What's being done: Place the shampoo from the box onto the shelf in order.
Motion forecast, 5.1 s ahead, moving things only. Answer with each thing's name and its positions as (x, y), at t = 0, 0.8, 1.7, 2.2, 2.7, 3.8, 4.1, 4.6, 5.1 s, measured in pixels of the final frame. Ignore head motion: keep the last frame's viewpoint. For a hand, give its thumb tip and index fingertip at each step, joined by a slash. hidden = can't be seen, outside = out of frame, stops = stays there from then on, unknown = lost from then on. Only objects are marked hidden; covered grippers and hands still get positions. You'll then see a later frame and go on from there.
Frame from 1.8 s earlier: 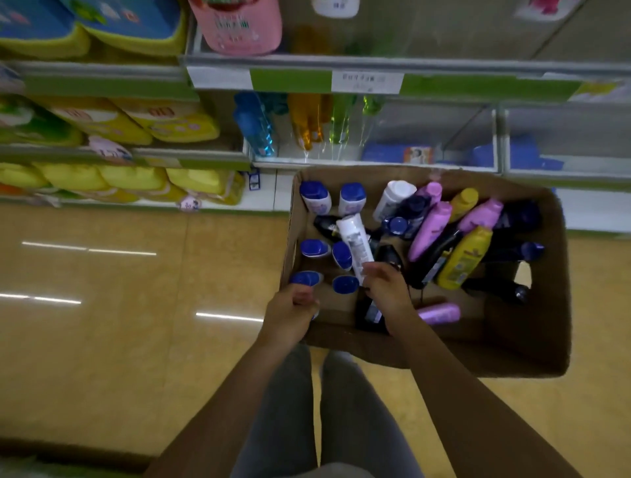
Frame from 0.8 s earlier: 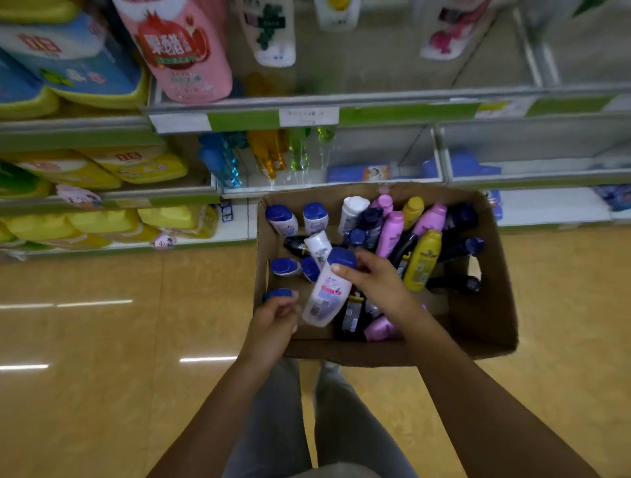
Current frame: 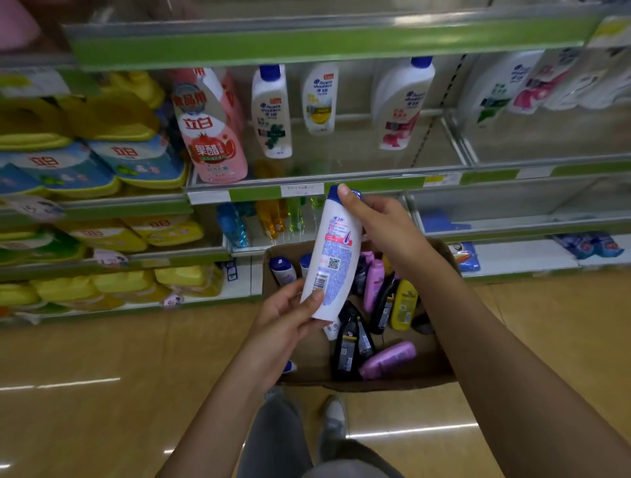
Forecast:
white and pink Head & Shoulders bottle with blue cap: (333, 253) (322, 227) (302, 188) (259, 132) (146, 5) outside outside stops
left hand: (323, 298)/(325, 279) (312, 267)/(328, 262) (291, 231)/(288, 221) (244, 180)/(246, 169) (125, 54)/(125, 41) outside outside outside outside
right hand: (338, 189)/(332, 218) (314, 187)/(313, 186) (312, 138)/(295, 138) (265, 66)/(247, 66) outside outside outside outside outside

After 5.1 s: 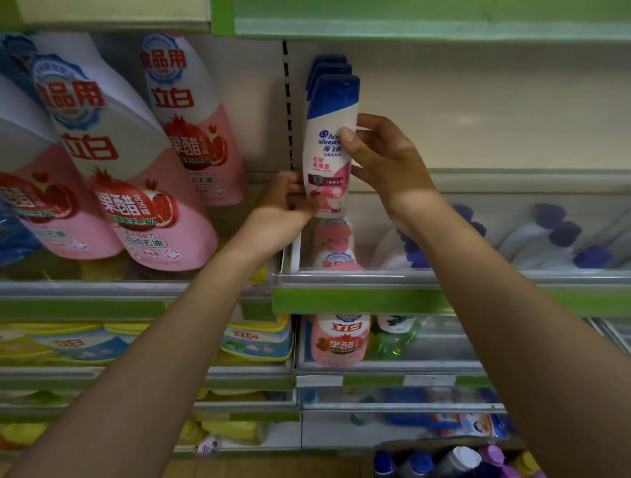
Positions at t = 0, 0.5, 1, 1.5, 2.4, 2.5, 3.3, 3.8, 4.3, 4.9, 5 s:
white and pink Head & Shoulders bottle with blue cap: (329, 146) (315, 149) stops
left hand: (324, 196)/(312, 182) (368, 266)/(355, 230) outside outside outside outside outside outside outside outside outside
right hand: (341, 133)/(345, 122) (433, 222)/(430, 200) outside/(544, 444) outside outside outside outside outside outside outside outside

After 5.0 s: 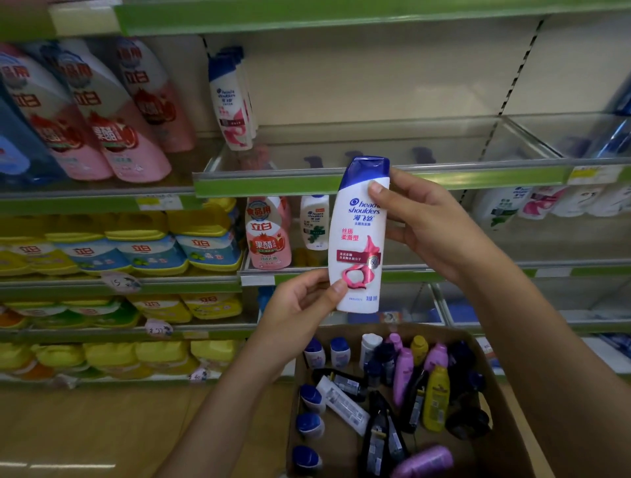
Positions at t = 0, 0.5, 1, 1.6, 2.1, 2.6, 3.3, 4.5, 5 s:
white and pink Head & Shoulders bottle with blue cap: (359, 235) (281, 157) (266, 103) (273, 94) (278, 90) (278, 86) (279, 84) (287, 115) (287, 115)
left hand: (347, 286)/(353, 269) (291, 202)/(290, 191) (277, 141)/(274, 134) (283, 130)/(278, 126) (282, 122)/(274, 115) (282, 121)/(273, 113) (283, 121)/(264, 108) (329, 272)/(326, 261) (317, 387)/(317, 377)
right hand: (372, 190)/(358, 176) (300, 130)/(300, 116) (275, 90)/(281, 76) (280, 83)/(284, 66) (280, 74)/(286, 59) (281, 71)/(287, 57) (279, 70)/(289, 70) (366, 249)/(360, 251) (360, 356)/(355, 357)

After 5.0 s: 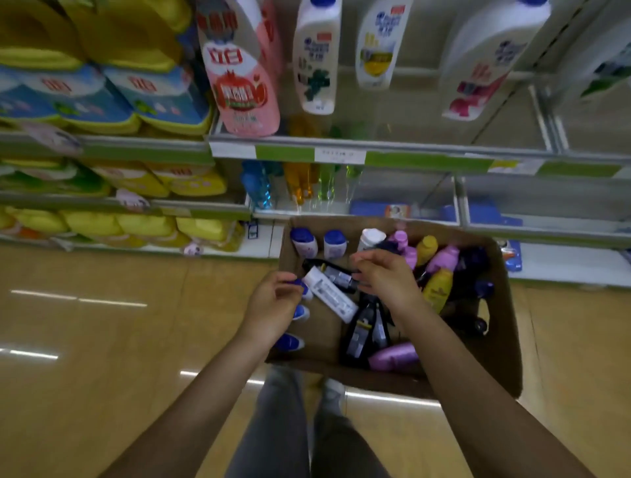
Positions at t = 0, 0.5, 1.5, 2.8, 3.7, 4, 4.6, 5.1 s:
white and pink Head & Shoulders bottle with blue cap: (302, 290) (302, 290) (333, 247) (350, 166) (316, 35) outside outside outside
left hand: (297, 289)/(298, 278) (265, 292)/(264, 284) (291, 261)/(290, 253) (369, 243)/(318, 195) (276, 95)/(279, 66) (226, 7)/outside outside outside
right hand: (356, 258)/(350, 259) (297, 287)/(304, 277) (346, 214)/(337, 220) (363, 126)/(359, 116) outside outside outside outside

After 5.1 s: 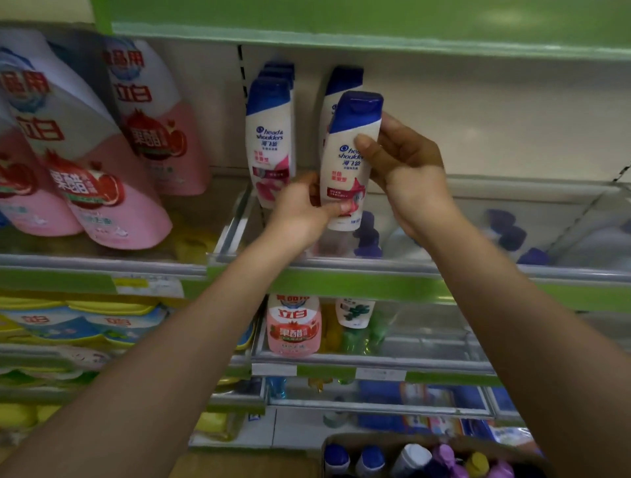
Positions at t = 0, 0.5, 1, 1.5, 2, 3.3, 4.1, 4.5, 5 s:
white and pink Head & Shoulders bottle with blue cap: (349, 162) (343, 137) (341, 132) (341, 132) (341, 131) hidden hidden hidden hidden
left hand: (354, 201)/(340, 180) (346, 171)/(333, 160) (340, 165)/(331, 156) (340, 165)/(331, 156) (345, 170)/(329, 162) outside outside outside outside
right hand: (360, 145)/(360, 120) (353, 120)/(352, 106) (349, 114)/(352, 102) (347, 115)/(353, 104) (350, 121)/(364, 105) outside/(443, 459) outside outside outside

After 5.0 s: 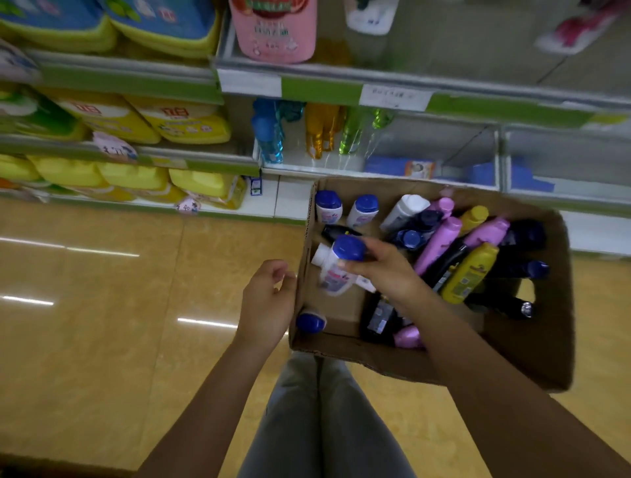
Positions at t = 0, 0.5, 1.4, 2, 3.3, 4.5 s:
white and pink Head & Shoulders bottle with blue cap: (341, 265) (409, 184) outside hidden hidden hidden
left hand: (289, 270)/(290, 259) (375, 238)/(384, 220) unknown
right hand: (338, 267)/(340, 245) (461, 75)/(432, 95) unknown

